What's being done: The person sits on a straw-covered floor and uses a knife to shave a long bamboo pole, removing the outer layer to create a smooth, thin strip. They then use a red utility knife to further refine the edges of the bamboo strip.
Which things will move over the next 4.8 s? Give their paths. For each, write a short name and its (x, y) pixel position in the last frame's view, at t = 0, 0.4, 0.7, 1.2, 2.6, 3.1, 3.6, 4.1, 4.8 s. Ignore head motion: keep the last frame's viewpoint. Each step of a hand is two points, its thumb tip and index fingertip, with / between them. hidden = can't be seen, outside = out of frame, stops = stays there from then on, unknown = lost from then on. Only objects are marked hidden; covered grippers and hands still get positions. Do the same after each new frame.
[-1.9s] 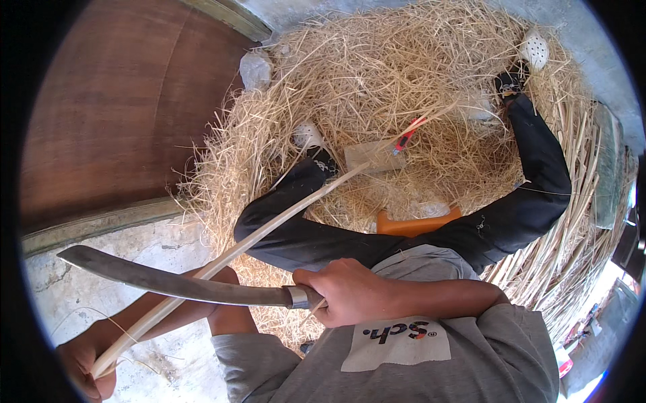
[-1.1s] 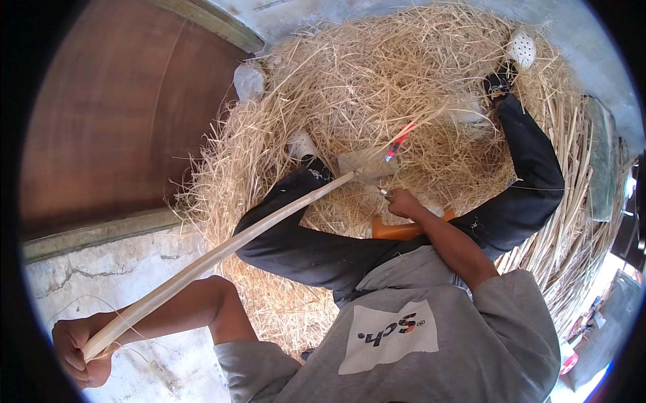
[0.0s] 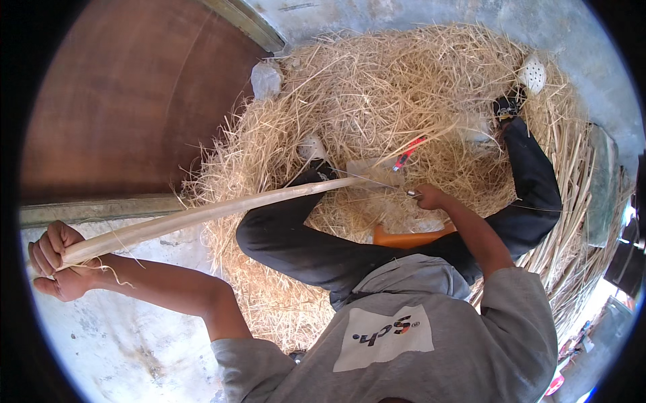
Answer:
long bamboo strip: (224, 209) (224, 208) (223, 209) (183, 224) (155, 184) (140, 309) (121, 305) (94, 308) (238, 212)
large steel machete: (389, 186) (395, 188) (409, 188) (418, 193) (414, 166) (305, 243) (268, 312) (264, 321) (264, 321)
right hand: (419, 202)/(417, 198) (436, 204)/(433, 201) (443, 204)/(440, 201) (459, 214)/(459, 207) (444, 222)/(449, 212) (364, 293)/(363, 280) (301, 334)/(296, 327) (289, 324)/(278, 318) (433, 208)/(433, 197)

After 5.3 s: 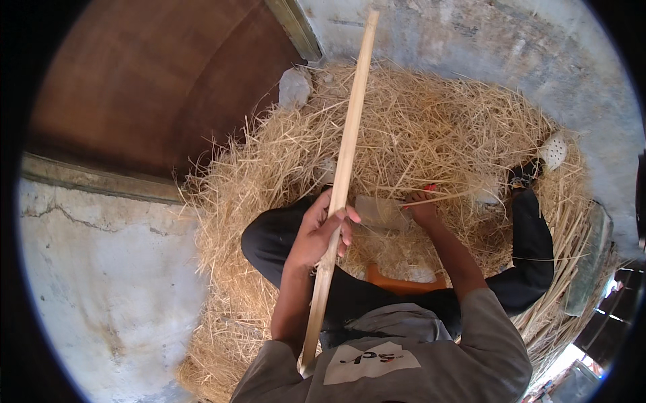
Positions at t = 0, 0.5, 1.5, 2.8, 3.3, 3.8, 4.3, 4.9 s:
long bamboo strip: (341, 186) (355, 187) (405, 199) (452, 197) (444, 200) (442, 212) (419, 222) (418, 252)
red utility knife: (426, 191) (424, 252) (516, 174) (496, 188) (492, 189) (484, 212) (471, 247) (441, 275)
left hand: (344, 212)/(347, 190) (354, 230)/(354, 196) (397, 257)/(397, 216) (377, 227)/(355, 202) (419, 235)/(420, 218) (415, 245)/(429, 248) (401, 251)/(416, 248) (402, 291)/(411, 271)
right hand: (413, 205)/(410, 199) (432, 256)/(429, 250) (497, 167)/(505, 154) (478, 156)/(481, 158) (474, 159)/(479, 163) (458, 191)/(456, 191) (450, 242)/(456, 234) (413, 273)/(441, 260)

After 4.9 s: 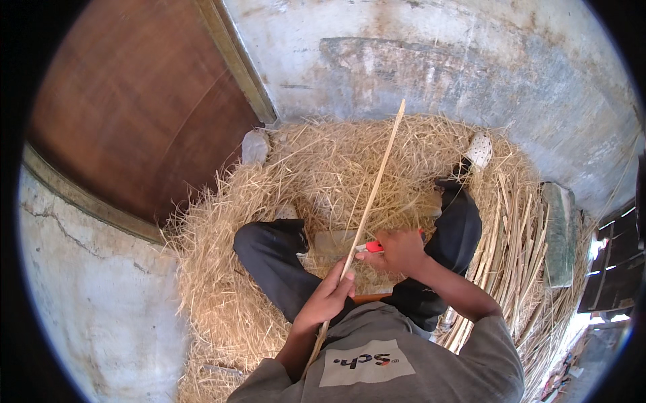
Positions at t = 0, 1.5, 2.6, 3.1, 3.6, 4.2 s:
long bamboo strip: (358, 239) (360, 234) (355, 226) (360, 230) (360, 231) (353, 236)
red utility knife: (376, 246) (385, 191) (378, 211) (378, 199) (378, 199) (378, 180)
left hand: (352, 271)/(358, 259) (348, 284)/(355, 266) (354, 243)/(361, 230) (362, 249)/(365, 236) (360, 252)/(360, 234) (355, 269)/(355, 251)
right hand: (360, 260)/(383, 248) (370, 199)/(391, 195) (371, 220)/(375, 206) (368, 207)/(384, 200) (365, 207)/(384, 197) (373, 176)/(388, 174)

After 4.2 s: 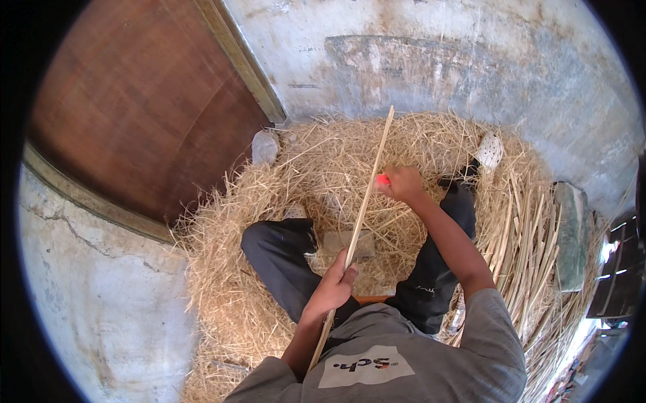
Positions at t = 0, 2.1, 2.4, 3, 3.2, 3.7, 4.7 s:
long bamboo strip: (355, 239) (366, 237) (358, 224) (354, 225) (356, 225) (355, 228) (355, 231)
red utility knife: (384, 180) (409, 146) (377, 200) (365, 209) (375, 188) (381, 176) (378, 183)
left hand: (357, 272)/(357, 254) (356, 278)/(358, 252) (352, 259)/(359, 240) (349, 257)/(355, 241) (350, 259)/(357, 243) (351, 271)/(358, 254) (349, 264)/(349, 244)
right hand: (377, 177)/(393, 173) (398, 138)/(407, 154) (367, 207)/(384, 198) (357, 208)/(377, 200) (362, 197)/(381, 190) (374, 173)/(392, 171) (362, 196)/(380, 193)

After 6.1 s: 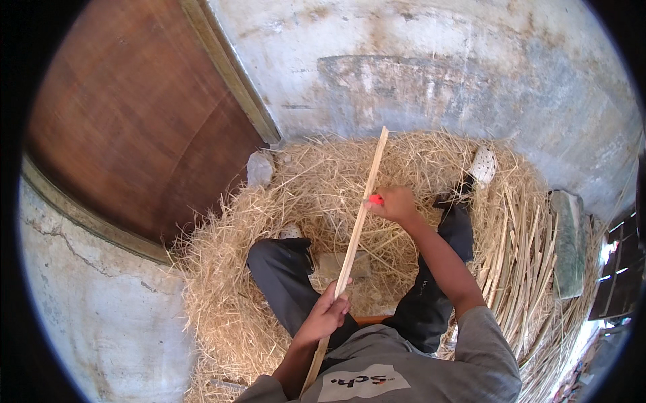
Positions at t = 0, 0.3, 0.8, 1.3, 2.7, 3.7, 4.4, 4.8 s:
long bamboo strip: (350, 256) (348, 256) (352, 188) (351, 213) (352, 223) (367, 223) (384, 231) (374, 230)
red utility knife: (376, 200) (402, 162) (393, 161) (370, 203) (374, 208) (398, 168) (433, 150) (437, 162)
left hand: (346, 299)/(354, 284) (339, 296)/(349, 287) (352, 204)/(355, 214) (354, 221)/(357, 226) (356, 239)/(356, 243) (367, 249)/(365, 250) (376, 266)/(378, 266) (370, 253)/(371, 255)
right hand: (365, 205)/(384, 199) (392, 158)/(404, 168) (385, 165)/(390, 161) (361, 211)/(380, 203) (363, 212)/(380, 205) (386, 171)/(402, 174) (425, 146)/(436, 156) (434, 141)/(438, 163)

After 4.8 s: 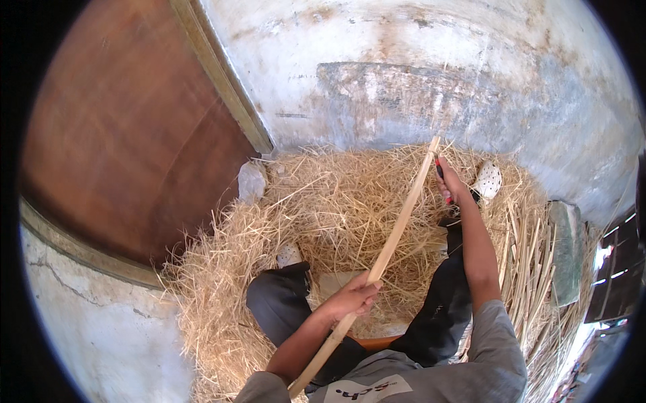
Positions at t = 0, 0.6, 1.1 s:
long bamboo strip: (384, 260) (359, 251) (362, 249)
red utility knife: (442, 179) (378, 231) (382, 218)
left hand: (381, 285)/(381, 285) (357, 258)/(360, 267) (359, 265)/(361, 273)
right hand: (440, 158)/(442, 180) (368, 238)/(387, 231) (368, 233)/(387, 224)

